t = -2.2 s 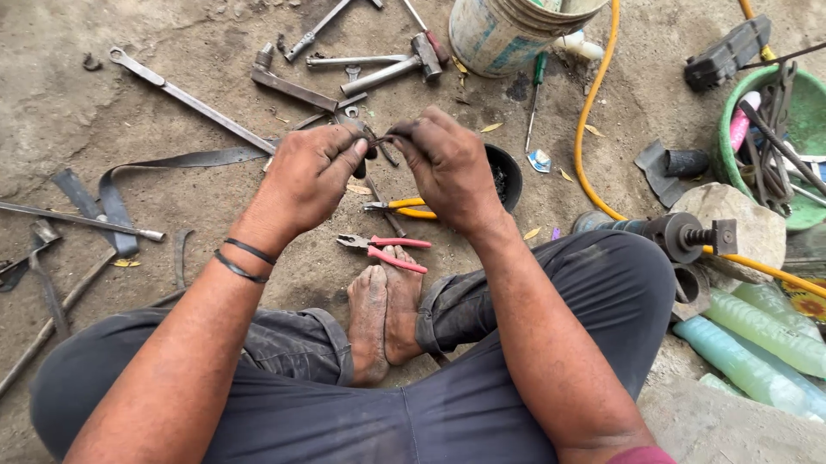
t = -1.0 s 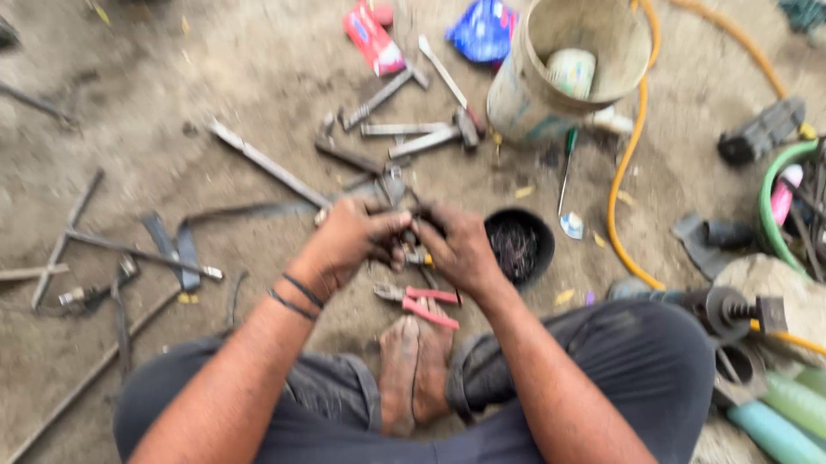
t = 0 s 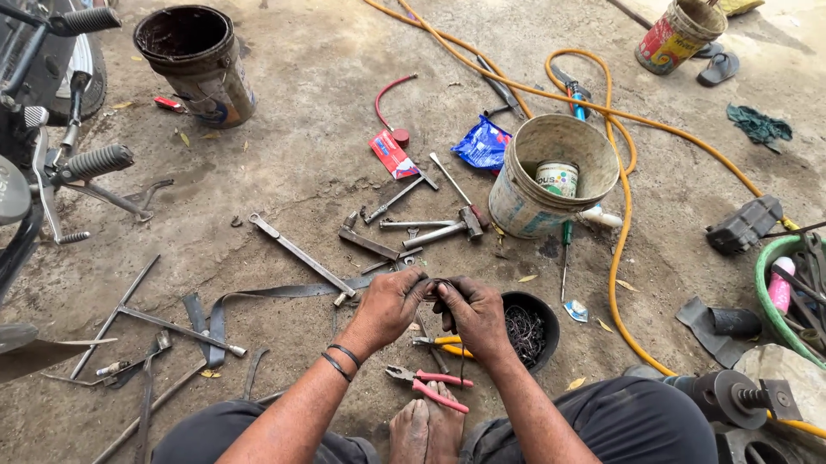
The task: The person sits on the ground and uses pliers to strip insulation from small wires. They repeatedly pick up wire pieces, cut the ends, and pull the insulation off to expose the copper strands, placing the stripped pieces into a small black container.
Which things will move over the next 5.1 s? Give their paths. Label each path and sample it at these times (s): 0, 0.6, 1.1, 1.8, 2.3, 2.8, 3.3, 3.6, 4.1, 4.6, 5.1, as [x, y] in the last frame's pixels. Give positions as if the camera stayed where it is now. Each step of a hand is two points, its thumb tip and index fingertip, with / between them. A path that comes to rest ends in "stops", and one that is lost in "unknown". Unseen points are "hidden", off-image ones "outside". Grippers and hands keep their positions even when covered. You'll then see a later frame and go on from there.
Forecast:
small coiled copper wire bundle: [436, 284] [428, 289] [431, 288] [427, 291] [438, 307] [438, 288] [415, 274] [433, 279] [439, 284] [436, 316] [435, 278]
left hand: [431, 284]/[423, 283] [428, 285]/[421, 286] [431, 292]/[415, 291] [410, 288]/[410, 287] [423, 299]/[425, 290] [424, 288]/[414, 288] [407, 279]/[402, 273] [420, 282]/[415, 273] [422, 289]/[422, 284] [423, 317]/[418, 313] [420, 284]/[420, 272]
right hand: [440, 289]/[434, 290] [422, 304]/[429, 287] [425, 298]/[428, 286] [442, 287]/[434, 275] [439, 289]/[446, 293] [429, 295]/[428, 297] [441, 285]/[444, 284] [421, 312]/[425, 315] [435, 282]/[432, 294] [441, 290]/[451, 304] [452, 281]/[441, 275]

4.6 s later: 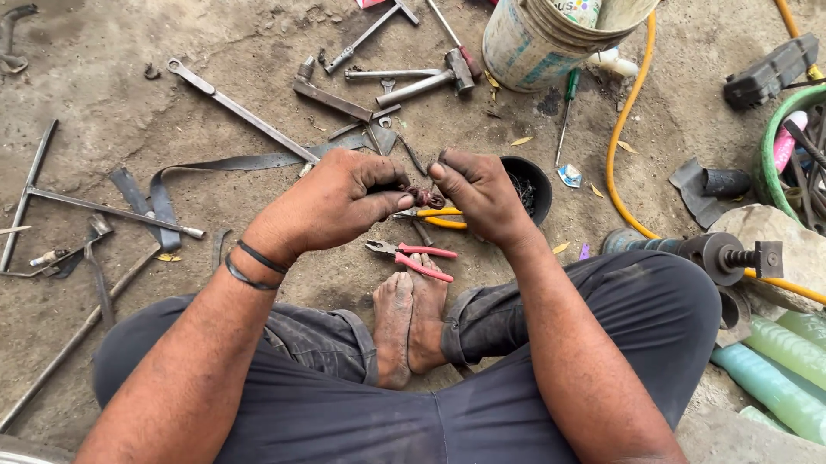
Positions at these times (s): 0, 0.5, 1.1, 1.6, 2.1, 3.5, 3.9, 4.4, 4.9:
small coiled copper wire bundle: [425, 197] [423, 149] [426, 157] [421, 145] [425, 163] [427, 169] [408, 164] [405, 133] [409, 138]
left hand: [408, 199]/[402, 195] [404, 158]/[404, 142] [422, 177]/[413, 172] [408, 152]/[407, 142] [412, 172]/[422, 191] [423, 187]/[426, 192] [416, 174]/[392, 174] [405, 166]/[402, 147] [408, 156]/[418, 146]
right hand: [431, 165]/[442, 181] [444, 153]/[430, 145] [438, 160]/[427, 152] [428, 151]/[426, 152] [437, 160]/[427, 150] [434, 170]/[422, 153] [416, 162]/[421, 155] [413, 168]/[422, 150] [409, 166]/[405, 165]

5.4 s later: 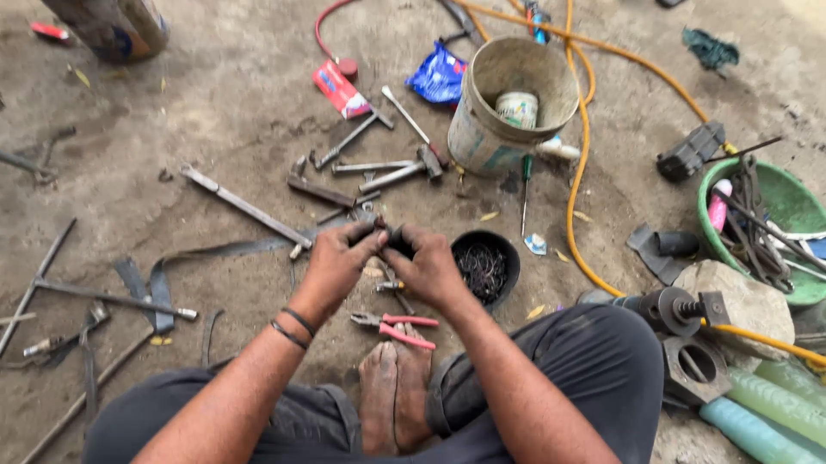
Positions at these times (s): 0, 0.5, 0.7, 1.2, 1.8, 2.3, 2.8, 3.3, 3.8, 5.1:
small coiled copper wire bundle: [385, 229] [382, 236] [380, 239] [337, 257] [346, 286] [354, 310] stops
long thin reddish copper wire: hidden hidden hidden hidden [470, 261] [471, 258] [484, 260] [453, 234] [415, 260] [400, 250]
left hand: [382, 238]/[385, 227] [383, 248]/[393, 241] [381, 248]/[391, 244] [341, 268]/[337, 260] [336, 299]/[320, 289] [370, 272]/[355, 262] [382, 266]/[369, 253] [389, 266]/[379, 233] [403, 268]/[401, 248] [381, 236]/[383, 242]
right hand: [382, 252]/[395, 245] [390, 234]/[389, 229] [387, 238]/[390, 236] [469, 195]/[468, 195] [472, 255]/[479, 246] [483, 268]/[477, 252] [507, 238]/[499, 234] [485, 209]/[468, 208] [419, 236]/[410, 224] [420, 258]/[418, 258]

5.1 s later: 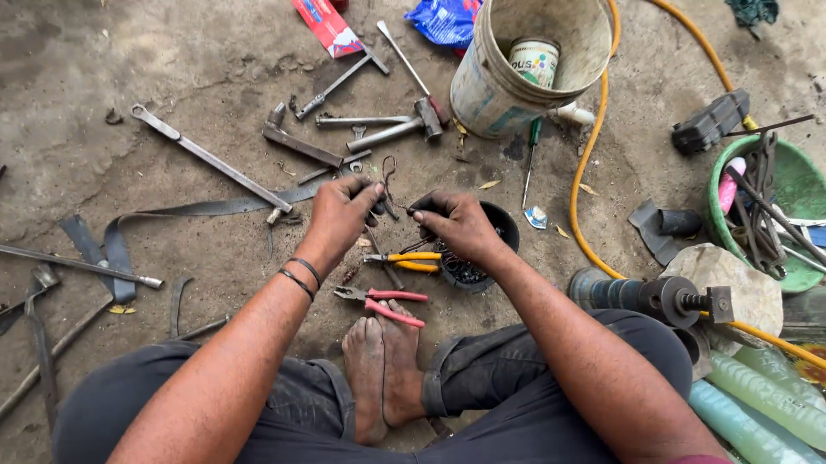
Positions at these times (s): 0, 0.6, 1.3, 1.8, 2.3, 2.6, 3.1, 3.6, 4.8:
long thin reddish copper wire: [398, 206] [404, 213] [390, 186] [423, 213] [408, 205] [378, 211] [415, 197] [352, 146] [361, 170]
left hand: [378, 190]/[379, 196] [393, 201]/[393, 201] [333, 174]/[340, 166] [334, 154]/[322, 146] [375, 186]/[375, 194] [323, 161]/[327, 179] [390, 210]/[393, 191] [375, 167]/[391, 170] [379, 173]/[380, 180]
right hand: [418, 217]/[415, 216] [416, 205]/[408, 216] [430, 197]/[423, 194] [432, 189]/[428, 187] [449, 170]/[446, 171] [440, 173]/[436, 175] [443, 160]/[440, 161] [402, 210]/[396, 192] [398, 201]/[397, 220]

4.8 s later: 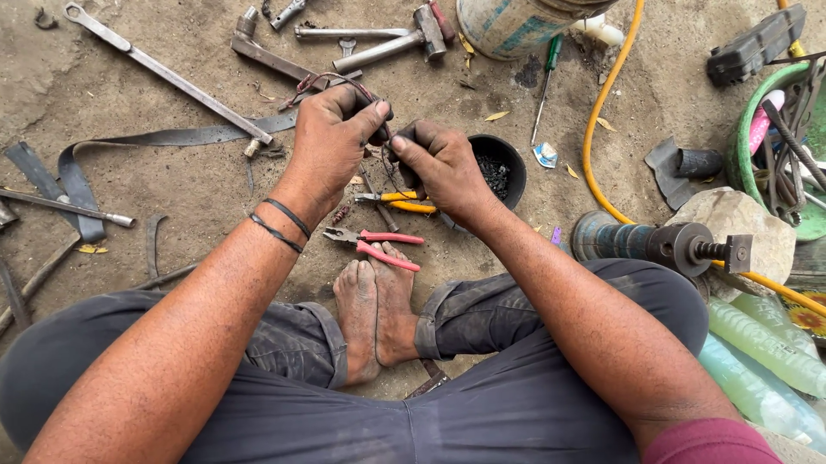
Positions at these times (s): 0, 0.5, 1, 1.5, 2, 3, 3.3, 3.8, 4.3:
long thin reddish copper wire: [361, 95] [360, 112] [364, 135] [367, 116] [396, 123] [408, 117] [413, 102] [402, 88] [333, 132]
left hand: [382, 100]/[383, 109] [320, 47]/[332, 67] [337, 70]/[349, 76] [280, 46]/[296, 70] [386, 101]/[392, 100] [395, 110]/[401, 127] [389, 99]/[401, 120] [297, 20]/[323, 15] [302, 55]/[312, 40]
right hand: [403, 135]/[402, 158] [391, 168]/[394, 162] [395, 157]/[406, 148] [400, 139]/[414, 134] [405, 147]/[406, 143] [419, 119]/[417, 100] [426, 115]/[432, 106] [411, 132]/[404, 125] [380, 166]/[369, 154]

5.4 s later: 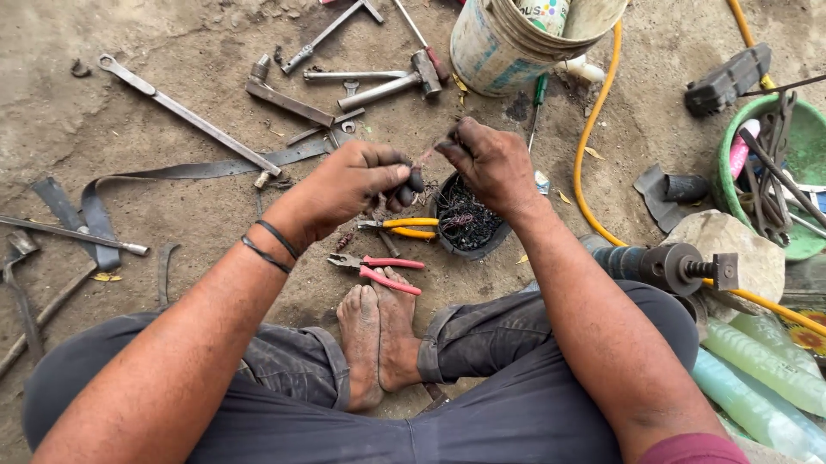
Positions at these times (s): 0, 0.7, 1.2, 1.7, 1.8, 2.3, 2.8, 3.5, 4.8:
long thin reddish copper wire: [425, 155] [407, 167] [405, 163] [414, 147] [409, 146] [415, 178] [415, 203] [416, 195] [442, 183]
left hand: [405, 170]/[416, 182] [404, 164]/[413, 173] [402, 144]/[415, 158] [402, 150]/[412, 151] [403, 156]/[407, 157] [397, 197]/[395, 182] [405, 213]/[396, 207] [413, 203]/[405, 197] [409, 170]/[409, 168]
right hand: [438, 150]/[455, 147] [416, 165]/[411, 154] [421, 153]/[414, 155] [428, 142]/[424, 146] [423, 157]/[423, 150] [420, 206]/[432, 188] [422, 210]/[433, 202] [421, 203]/[418, 200] [471, 134]/[464, 125]

